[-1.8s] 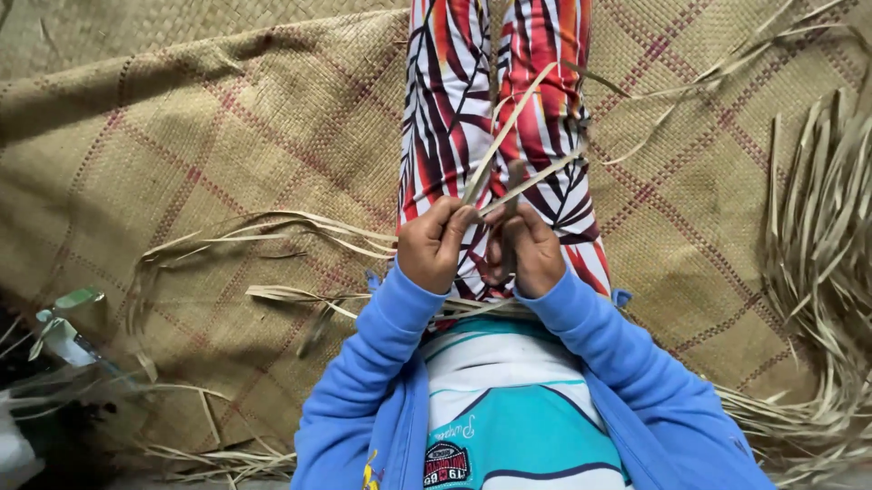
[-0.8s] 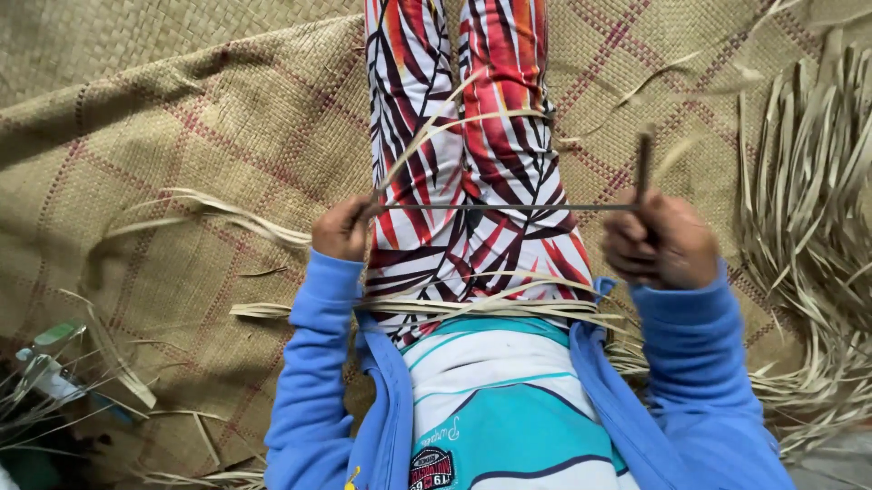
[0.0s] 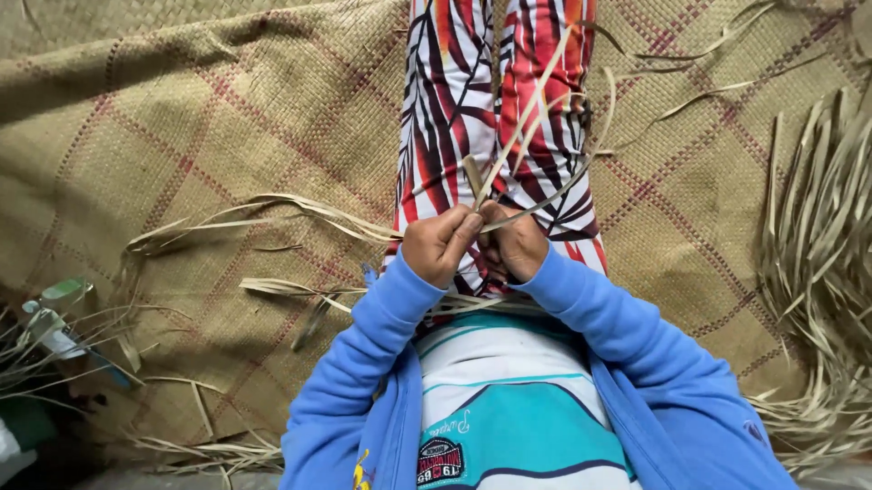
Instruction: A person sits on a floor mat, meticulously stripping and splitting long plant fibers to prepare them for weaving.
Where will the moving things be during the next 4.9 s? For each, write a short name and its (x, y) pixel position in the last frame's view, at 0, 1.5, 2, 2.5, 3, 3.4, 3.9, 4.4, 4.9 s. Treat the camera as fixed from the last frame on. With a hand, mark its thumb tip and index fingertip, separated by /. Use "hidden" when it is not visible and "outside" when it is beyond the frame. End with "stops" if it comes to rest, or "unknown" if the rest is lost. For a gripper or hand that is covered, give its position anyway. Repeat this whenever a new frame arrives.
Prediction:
flat bamboo scraper stick: (486, 211) (478, 228) (626, 190) (512, 199) (505, 209) (735, 113) (479, 222) (555, 198) (546, 208)
small bunch of long dried leaf strips: (474, 210) (469, 234) (419, 237) (459, 226) (453, 237) (390, 223) (466, 216) (429, 218) (434, 218)
left hand: (476, 218)/(476, 240) (471, 241)/(461, 259) (414, 235)/(412, 248) (459, 227)/(456, 240) (454, 233)/(448, 250) (379, 220)/(386, 226) (467, 221)/(472, 227) (421, 214)/(429, 223) (427, 213)/(436, 228)
right hand: (491, 199)/(489, 239) (472, 217)/(480, 243) (632, 167)/(644, 217) (516, 194)/(510, 213) (500, 200)/(495, 205) (760, 89)/(728, 157) (482, 225)/(482, 249) (561, 190)/(568, 230) (549, 193)/(547, 220)

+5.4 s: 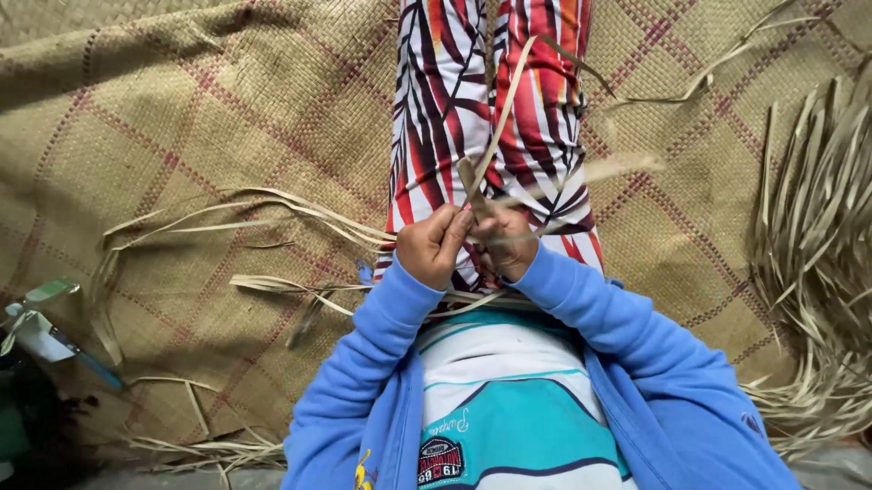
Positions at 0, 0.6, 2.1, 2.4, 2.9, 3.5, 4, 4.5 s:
flat bamboo scraper stick: (482, 214) (573, 211) (424, 226) (476, 190) (514, 161) (470, 197) (647, 186) (594, 152)
small bunch of long dried leaf strips: (465, 208) (406, 229) (404, 247) (377, 248) (249, 208) (448, 211) (430, 196) (466, 196)
left hand: (469, 214)/(471, 235) (406, 228)/(408, 231) (422, 254)/(405, 269) (369, 247)/(368, 248) (238, 167)/(230, 175) (454, 223)/(450, 221) (427, 203)/(427, 205) (467, 199)/(461, 204)
right hand: (486, 210)/(476, 228) (565, 174)/(585, 222) (407, 231)/(436, 242) (464, 195)/(495, 215) (495, 162)/(517, 191) (448, 193)/(474, 199) (628, 136)/(629, 153) (599, 133)/(602, 158)

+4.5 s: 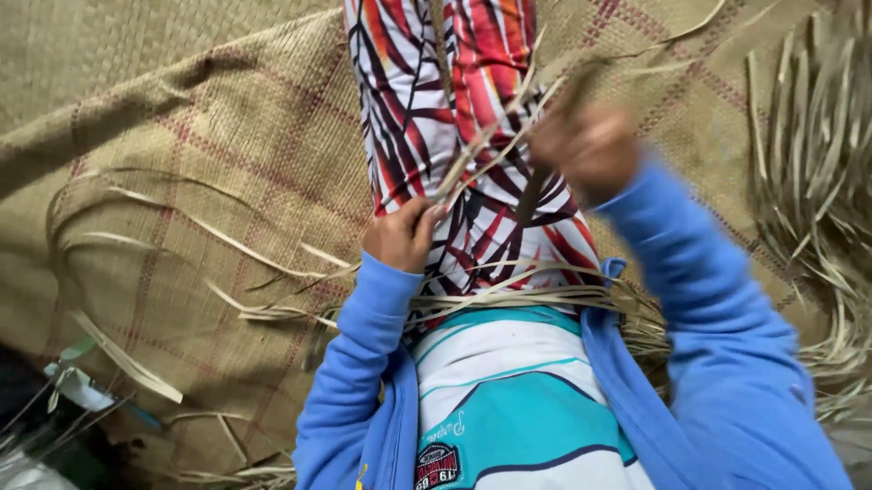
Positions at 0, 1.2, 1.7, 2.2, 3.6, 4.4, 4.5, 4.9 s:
flat bamboo scraper stick: (553, 143) (619, 57) (568, 121) (486, 187) (665, 43) (432, 206) (446, 192) (607, 27)
small bunch of long dried leaf strips: (439, 207) (419, 267) (452, 238) (458, 239) (422, 273) (444, 249) (446, 249) (423, 277)
left hand: (439, 210)/(435, 215) (423, 280)/(428, 284) (453, 250)/(453, 250) (463, 247)/(461, 257) (424, 279)/(426, 282) (446, 256)/(436, 268) (450, 257)/(439, 271) (427, 279)/(419, 289)
right hand: (554, 123)/(563, 147) (608, 27)/(630, 74) (568, 95)/(555, 112) (465, 179)/(470, 192) (649, 9)/(680, 49) (411, 207)/(444, 205) (421, 186)/(441, 174) (592, 8)/(627, 53)

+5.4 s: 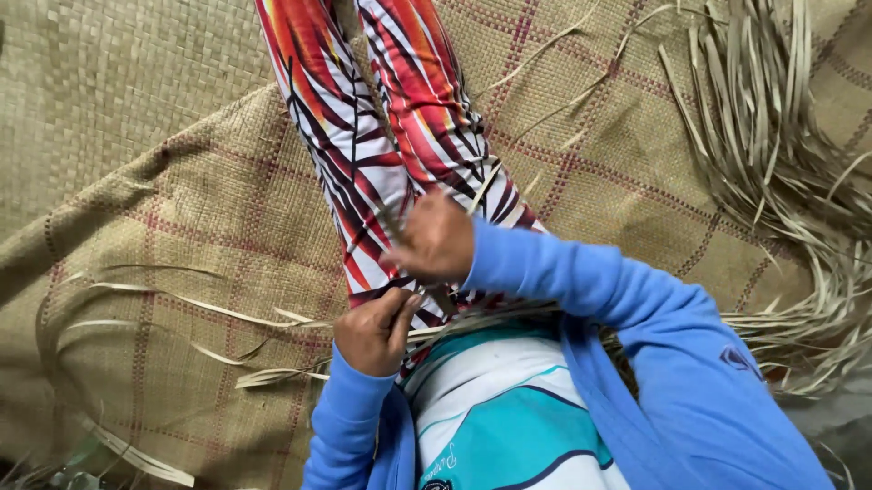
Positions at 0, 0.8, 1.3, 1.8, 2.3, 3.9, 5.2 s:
flat bamboo scraper stick: (413, 256) (532, 23) (445, 233) (425, 186) (554, 72) (398, 306) (479, 175)
small bunch of long dried leaf strips: (416, 290) (410, 318) (429, 274) (413, 297) (386, 309) (388, 315) (173, 391)
left hand: (413, 300)/(407, 306) (408, 320)/(410, 335) (426, 280)/(427, 295) (413, 301)/(416, 317) (390, 309)/(398, 322) (398, 316)/(387, 336) (161, 383)/(150, 391)
right hand: (390, 244)/(398, 249) (513, 21)/(547, 34) (417, 227)/(443, 231) (411, 187)/(454, 210) (540, 31)/(540, 52) (365, 307)/(392, 299) (452, 163)/(491, 189)

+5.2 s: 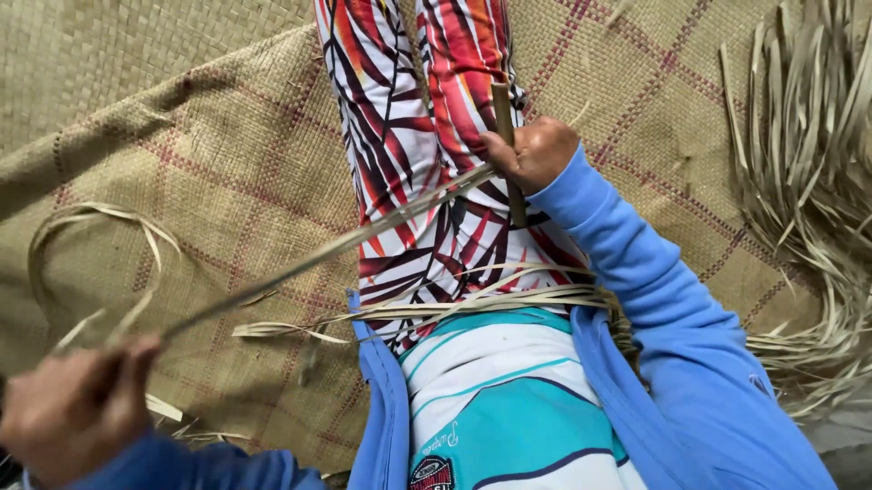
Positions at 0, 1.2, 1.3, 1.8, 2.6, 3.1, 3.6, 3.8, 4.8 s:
flat bamboo scraper stick: (510, 152) (564, 108) (624, 44) (488, 212) (496, 142) (597, 55) (516, 203) (470, 240) (540, 81)
small bunch of long dried leaf strips: (170, 333) (426, 235) (429, 229) (447, 224) (453, 264) (420, 318) (443, 256) (444, 255) (444, 296)
left hand: (157, 324)/(144, 331) (426, 240)/(428, 250) (428, 238)/(433, 241) (447, 234)/(454, 248) (462, 271)/(445, 292) (422, 330)/(419, 349) (446, 264)/(443, 289) (450, 266)/(447, 291) (444, 303)/(437, 320)
right hand: (484, 135)/(520, 169) (542, 99)/(579, 117) (600, 38)/(626, 61) (455, 208)/(460, 213) (469, 142)/(490, 121) (583, 26)/(606, 65) (508, 182)/(492, 204) (444, 246)/(436, 249) (522, 48)/(530, 26)

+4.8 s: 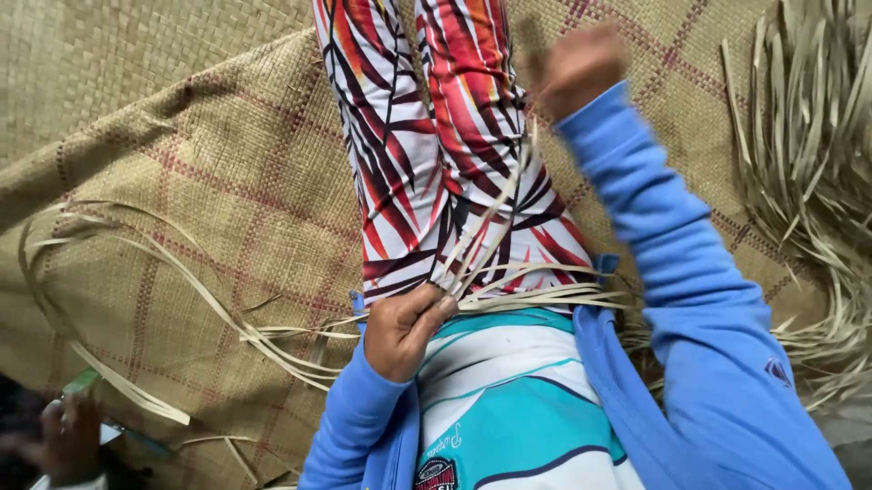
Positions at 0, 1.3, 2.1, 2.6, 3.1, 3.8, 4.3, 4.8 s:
flat bamboo scraper stick: (541, 75) (571, 57) (448, 245) (540, 75) (670, 98) (470, 230) (496, 228) (591, 186)
small bunch of long dried leaf strips: (447, 293) (446, 282) (456, 275) (455, 272) (418, 238) (434, 233) (425, 243) (398, 234)
left hand: (447, 300)/(441, 316) (453, 294)/(447, 313) (456, 276)/(451, 306) (455, 278)/(459, 292) (420, 244)/(429, 249) (432, 244)/(436, 245) (423, 246)/(427, 252) (396, 235)/(402, 232)
right hand: (522, 42)/(529, 19) (546, 41)/(581, 64) (419, 249)/(452, 245) (512, 54)/(545, 88) (654, 93)/(625, 99) (461, 233)/(468, 236) (491, 222)/(514, 252) (606, 159)/(607, 201)

